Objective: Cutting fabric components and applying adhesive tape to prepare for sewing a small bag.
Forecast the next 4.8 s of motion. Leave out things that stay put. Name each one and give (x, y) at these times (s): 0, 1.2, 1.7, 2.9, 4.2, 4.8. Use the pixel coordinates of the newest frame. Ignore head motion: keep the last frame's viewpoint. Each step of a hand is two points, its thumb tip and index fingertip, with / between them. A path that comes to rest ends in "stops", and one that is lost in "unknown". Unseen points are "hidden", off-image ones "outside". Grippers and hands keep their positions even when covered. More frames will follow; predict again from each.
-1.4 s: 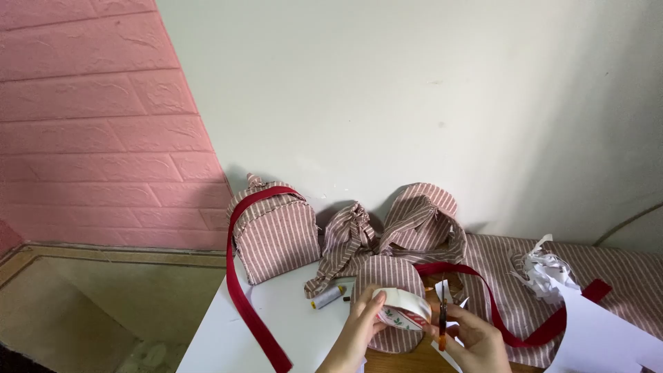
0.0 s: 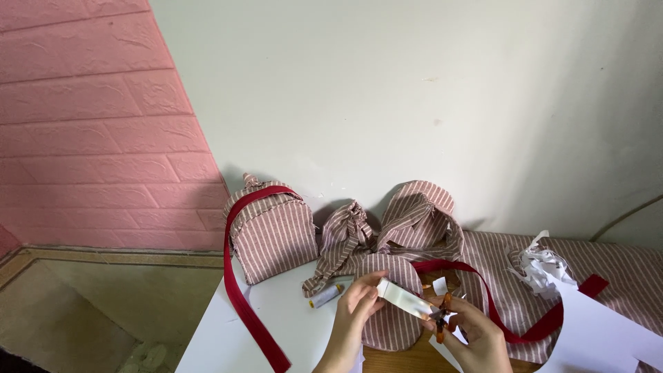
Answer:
orange-handled scissors: (441, 316) (440, 319) (436, 319) (441, 316) (432, 331) (432, 330)
left hand: (376, 289)/(386, 274) (370, 285)/(379, 281) (389, 297)/(387, 277) (371, 287)/(382, 280) (389, 301)/(383, 288) (379, 291)/(386, 289)
right hand: (427, 328)/(431, 300) (441, 329)/(432, 298) (438, 329)/(431, 299) (430, 328)/(434, 301) (430, 339)/(425, 309) (439, 338)/(429, 308)

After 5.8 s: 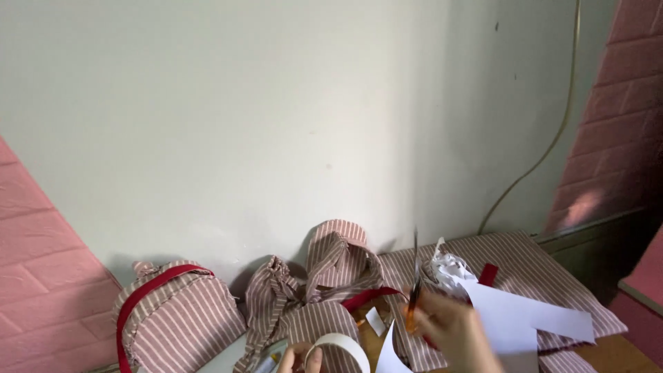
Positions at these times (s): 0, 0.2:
orange-handled scissors: (415, 288) (443, 260)
right hand: (413, 319)/(409, 298) (447, 288)/(457, 287)

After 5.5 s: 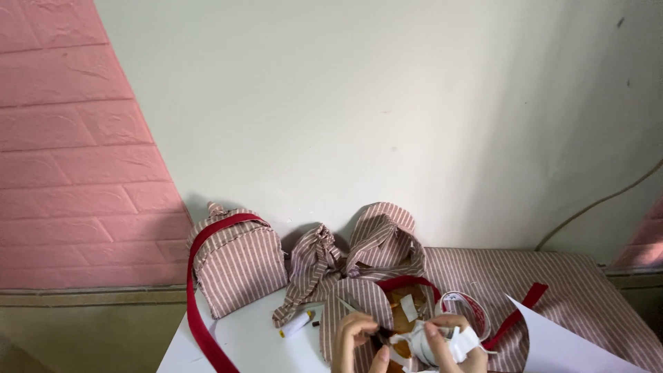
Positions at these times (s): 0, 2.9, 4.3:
bunch of white paper scraps: (439, 342) (303, 297) (313, 312)
left hand: (386, 340)/(377, 327) (285, 296)/(280, 273) (285, 302)/(319, 302)

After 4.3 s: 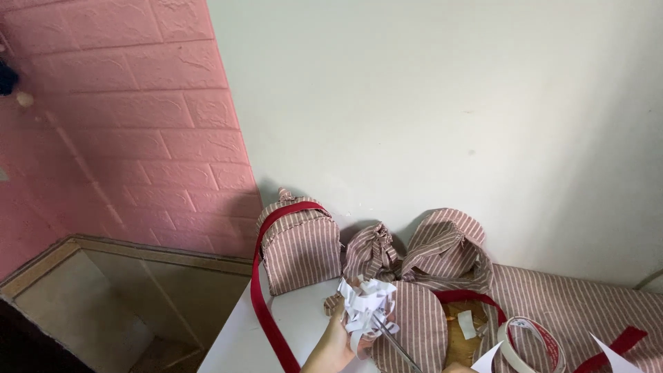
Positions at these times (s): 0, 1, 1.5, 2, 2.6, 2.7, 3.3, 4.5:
orange-handled scissors: hidden hidden hidden hidden (433, 342) (435, 342) (435, 359) hidden
bunch of white paper scraps: (368, 309) (376, 314) (374, 307) (369, 300) (393, 303) (392, 305) (410, 318) (440, 345)
left hand: (342, 293)/(375, 300) (353, 293)/(381, 308) (354, 287)/(383, 305) (345, 286)/(371, 290) (378, 303)/(371, 279) (371, 299)/(376, 287) (380, 306)/(404, 305) (432, 343)/(426, 324)

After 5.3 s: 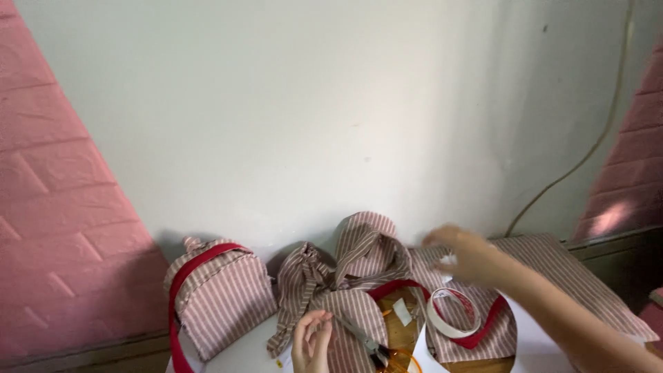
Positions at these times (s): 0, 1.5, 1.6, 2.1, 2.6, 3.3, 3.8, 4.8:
orange-handled scissors: (373, 348) (392, 344) (393, 335) (418, 313) (367, 338) (366, 337) (367, 347) (369, 349)
bunch of white paper scraps: (450, 263) (478, 271) stops
left hand: (325, 316)/(327, 311) (291, 328)/(280, 320) (288, 331)/(281, 324) (291, 328)/(286, 325) (281, 321)/(279, 321) (293, 331)/(290, 330) (277, 299)/(279, 300) (274, 329)/(270, 340)
right hand: (433, 264)/(424, 248) (395, 368)/(383, 334) (397, 358)/(389, 324) (428, 338)/(422, 302) (373, 340)/(375, 326) (378, 350)/(373, 329) (382, 355)/(376, 340) (380, 364)/(376, 348)

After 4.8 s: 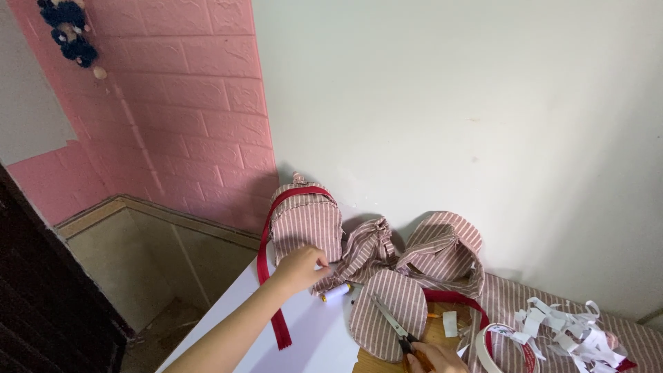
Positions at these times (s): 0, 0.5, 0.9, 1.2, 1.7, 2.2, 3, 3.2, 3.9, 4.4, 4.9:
orange-handled scissors: (404, 336) (405, 336) (406, 338) (407, 336) (406, 338) (404, 340) (399, 341) (404, 342) (410, 351) (416, 359) hidden
striped drawstring pouch: (362, 252) (367, 248) (366, 253) (366, 253) (366, 253) (369, 253) (383, 204) (372, 242) (415, 349) (428, 328) (433, 334)
left hand: (331, 269)/(325, 276) (339, 268)/(339, 271) (336, 262)/(341, 262) (328, 238)/(329, 242) (337, 294)/(339, 280) (381, 235)/(376, 223) (343, 161)/(346, 146) (358, 177)/(361, 166) (393, 291)/(400, 280) (408, 326)/(410, 304) (416, 337)/(422, 331)
right hand: (409, 354)/(411, 340) (410, 353)/(414, 340) (412, 357)/(414, 342) (414, 364)/(417, 339) (416, 370)/(414, 335) (414, 367)/(412, 335) outside/(408, 344) (413, 342)/(415, 333) (442, 350)/(445, 340) (449, 356)/(457, 335) (423, 353)/(445, 323)

